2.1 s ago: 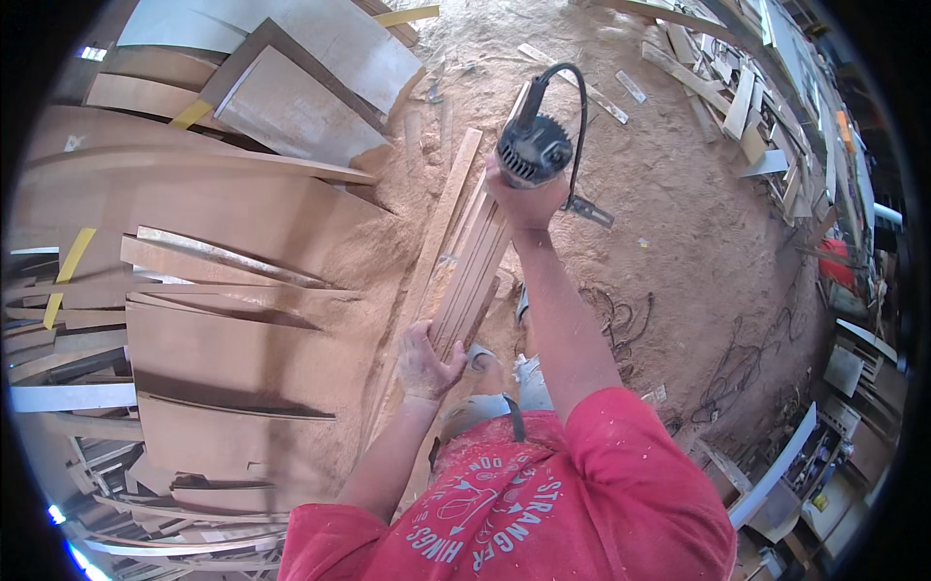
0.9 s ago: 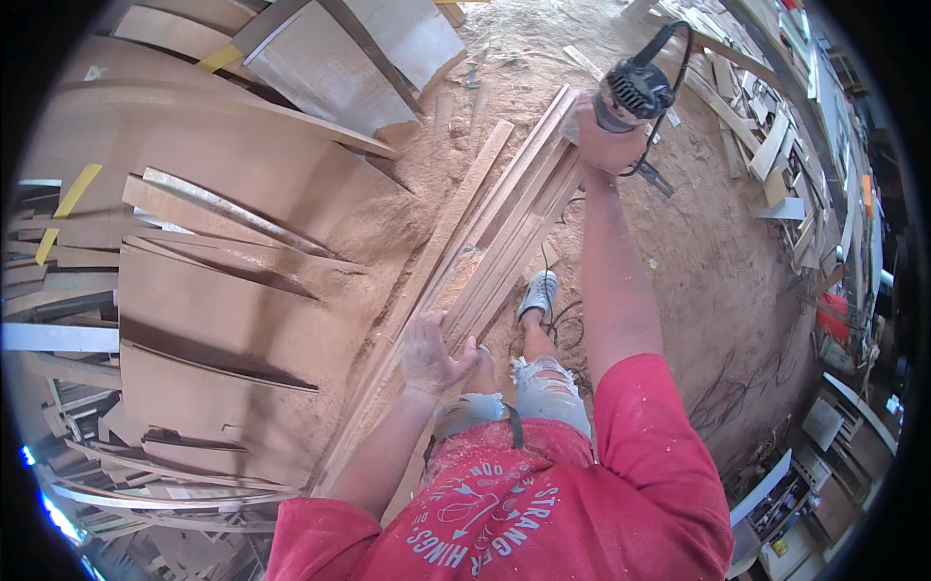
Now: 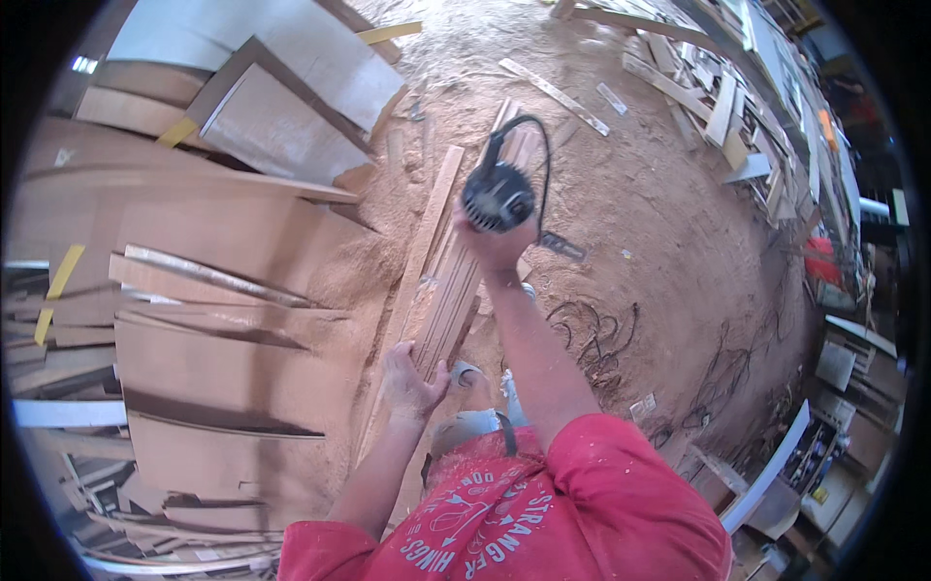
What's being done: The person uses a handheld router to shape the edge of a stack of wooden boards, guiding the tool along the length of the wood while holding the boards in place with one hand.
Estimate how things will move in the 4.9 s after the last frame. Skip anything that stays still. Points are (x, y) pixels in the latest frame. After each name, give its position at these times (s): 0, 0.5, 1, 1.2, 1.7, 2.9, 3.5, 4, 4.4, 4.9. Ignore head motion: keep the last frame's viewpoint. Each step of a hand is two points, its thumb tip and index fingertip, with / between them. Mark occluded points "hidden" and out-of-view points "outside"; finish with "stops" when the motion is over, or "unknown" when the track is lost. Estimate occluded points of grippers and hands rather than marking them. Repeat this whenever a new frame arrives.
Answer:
black corded handheld trim router: (496, 200) (510, 149) (563, 71) (617, 101) (563, 171) (532, 116) (517, 141) (504, 158) (506, 150) (505, 148)
long grooved wooden board: (452, 301) (454, 289) (461, 279) (460, 276) (466, 269) (461, 277) (453, 292) (449, 296) (452, 288) (451, 288)
left hand: (439, 364)/(411, 344) (434, 370)/(407, 350) (437, 377)/(405, 352) (440, 377)/(408, 350) (449, 352)/(407, 320) (435, 379)/(409, 356) stops
right hand: (457, 207)/(490, 182) (468, 161)/(510, 137) (518, 79)/(545, 73) (565, 101)/(586, 94) (510, 180)/(527, 166) (488, 136)/(519, 124) (475, 158)/(509, 137) (461, 177)/(500, 158) (477, 159)/(504, 142) (469, 165)/(499, 146)

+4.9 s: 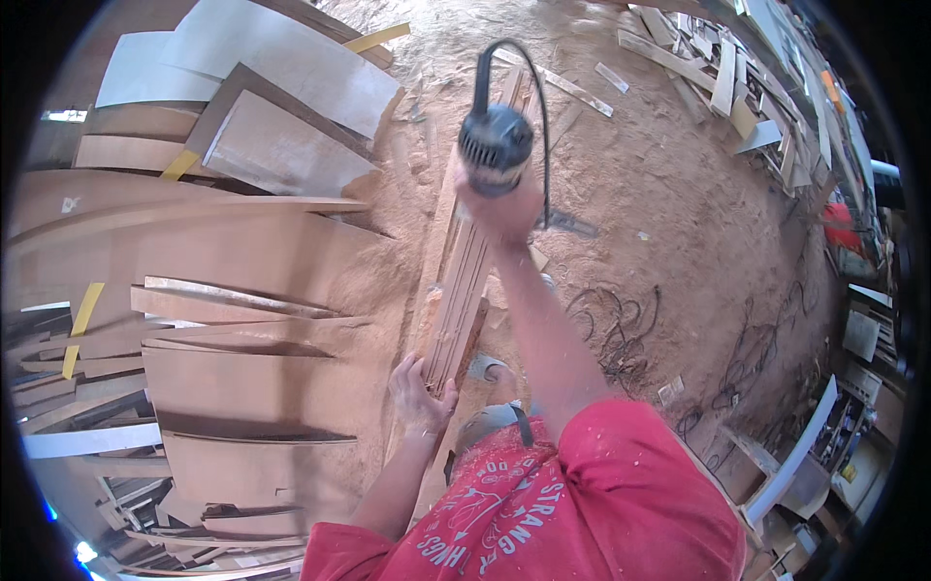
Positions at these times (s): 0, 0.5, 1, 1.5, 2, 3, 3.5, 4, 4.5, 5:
black corded handheld trim router: (495, 148) (500, 134) (511, 87) (483, 187) (519, 92) (517, 114) (493, 193) (513, 155) (539, 58) (526, 88)
long grooved wooden board: (461, 290) (460, 288) (462, 289) (457, 304) (466, 289) (465, 292) (461, 312) (468, 297) (476, 284) (469, 295)
right hand: (459, 171)/(489, 146) (469, 151)/(501, 126) (473, 120)/(500, 109) (455, 204)/(482, 182) (478, 122)/(510, 98) (473, 135)/(504, 113) (454, 207)/(478, 192) (472, 169)/(501, 144) (494, 75)/(525, 61) (479, 121)/(509, 105)

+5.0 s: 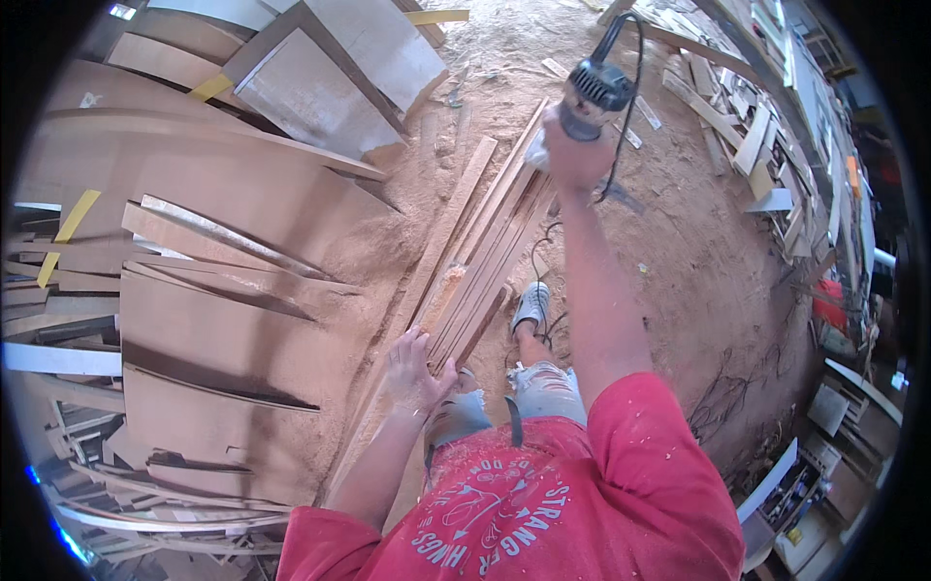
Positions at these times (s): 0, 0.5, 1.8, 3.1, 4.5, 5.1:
black corded handheld trim router: (594, 99) (536, 197) (509, 212) (590, 67) (490, 312) (540, 245)
long grooved wooden board: (483, 280) (470, 301) hidden (476, 263) (448, 352) (470, 335)
right hand: (543, 115)/(572, 109) (486, 208)/(522, 197) (472, 222)/(515, 203) (551, 82)/(566, 92) (453, 323)/(483, 308) (496, 253)/(521, 242)

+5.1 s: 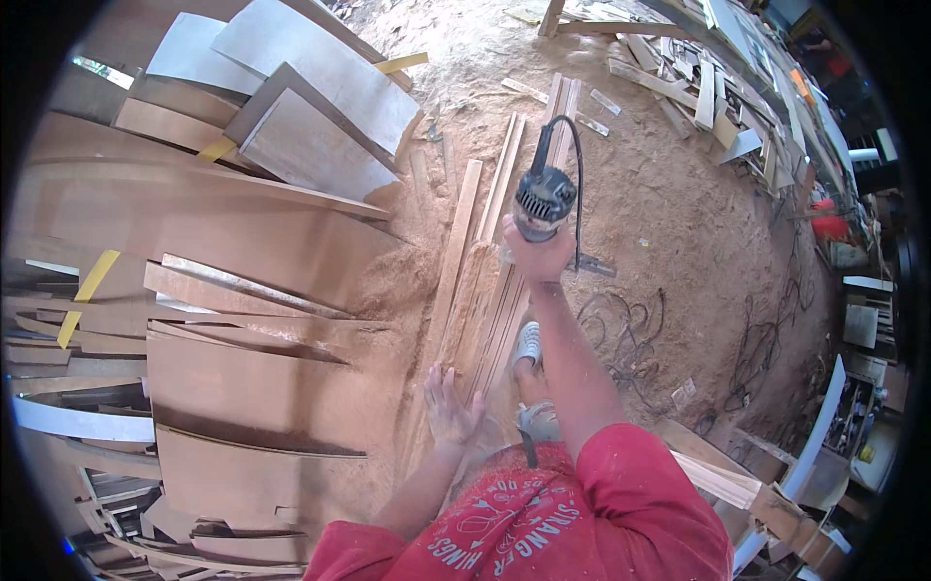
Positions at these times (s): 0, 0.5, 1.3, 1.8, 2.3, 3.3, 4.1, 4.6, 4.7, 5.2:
black corded handheld trim router: (543, 203) (551, 178) (533, 218) (544, 144) (496, 306) (537, 168) (498, 274) (475, 338) (484, 333) (504, 260)
long grooved wooden board: (503, 317) (506, 316) (500, 320) (499, 306) (477, 364) (494, 318) (478, 366) (457, 403) (464, 396) (475, 362)
left hand: (478, 396)/(450, 369) (478, 390)/(452, 366) (473, 387)/(448, 365) (471, 391)/(448, 368) (469, 387)/(443, 365) (469, 391)/(444, 366) (466, 378)/(438, 355) (450, 426)/(421, 407) (453, 427)/(425, 407) (452, 433)/(426, 412)
right hand: (509, 220)/(527, 206) (513, 203)/(532, 195) (496, 240)/(527, 214) (514, 170)/(539, 159) (464, 320)/(494, 299) (502, 187)/(533, 173) (465, 302)/(496, 287) (449, 358)/(481, 338) (456, 350)/(486, 330) (475, 278)/(502, 260)

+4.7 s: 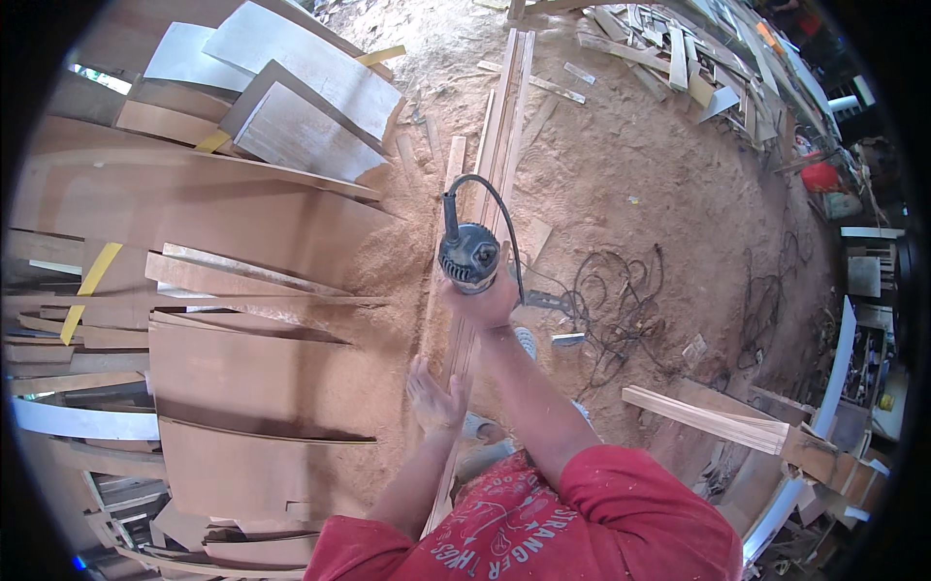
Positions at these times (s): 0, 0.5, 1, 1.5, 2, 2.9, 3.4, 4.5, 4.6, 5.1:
black corded handheld trim router: (470, 259) (481, 187) (498, 118) (501, 97) (451, 290) (471, 223) (484, 163) (511, 44) (513, 53) (475, 221)
long grooved wooden board: (461, 341) (469, 305) (475, 283) (477, 277) (454, 356) (463, 318) (470, 290) (478, 261) (478, 264) (462, 331)
right hand: (444, 278)/(472, 256) (456, 206)/(480, 187) (469, 138)/(497, 122) (471, 128)/(495, 118) (431, 307)/(458, 281) (449, 240)/(475, 220) (460, 181)/(484, 159) (483, 66)/(506, 61) (482, 77)/(502, 72) (443, 245)/(470, 227)

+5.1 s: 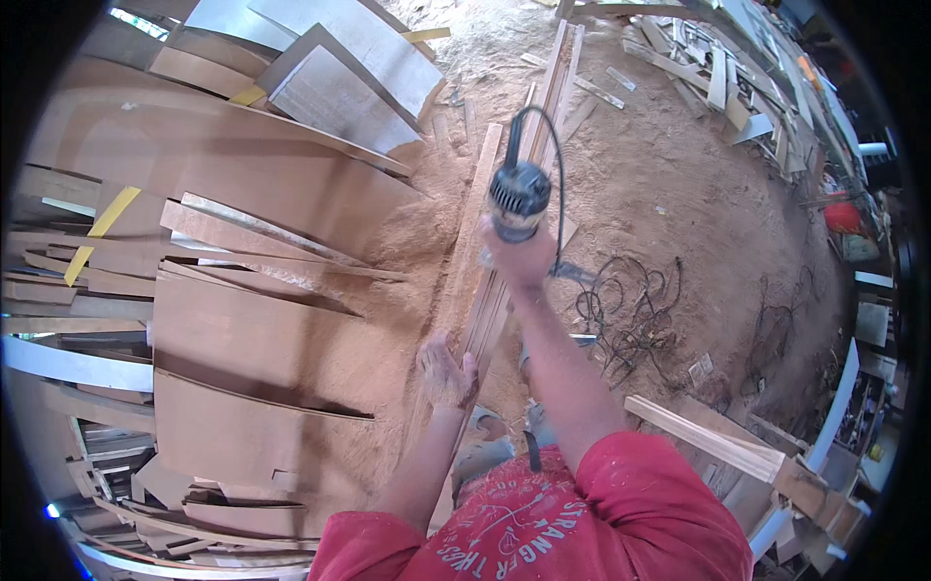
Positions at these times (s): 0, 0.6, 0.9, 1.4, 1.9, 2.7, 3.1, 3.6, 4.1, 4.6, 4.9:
black corded handheld trim router: (518, 200) (545, 323) (585, 346) (588, 349) (558, 335) (488, 316) (502, 279) (524, 211) (488, 314) (513, 243) (531, 188)
long grooved wooden board: (486, 312) (483, 321) (484, 324) (493, 340) (476, 368) (463, 386) (475, 363) (485, 340) (464, 382) (478, 353) (484, 341)
left hand: (468, 356)/(445, 331) (426, 503)/(399, 485) (419, 540)/(391, 531) (426, 541)/(406, 538) (437, 480)/(400, 462) (454, 422)/(426, 403) stops
right hand: (483, 219)/(511, 206) (502, 343)/(519, 330) (547, 360)/(564, 349) (543, 364)/(560, 352) (511, 352)/(525, 345) (458, 333)/(483, 315) (472, 296)/(498, 279) (485, 237)/(519, 219) (457, 333)/(485, 311) (479, 264)/(509, 239) (494, 212)/(523, 197)

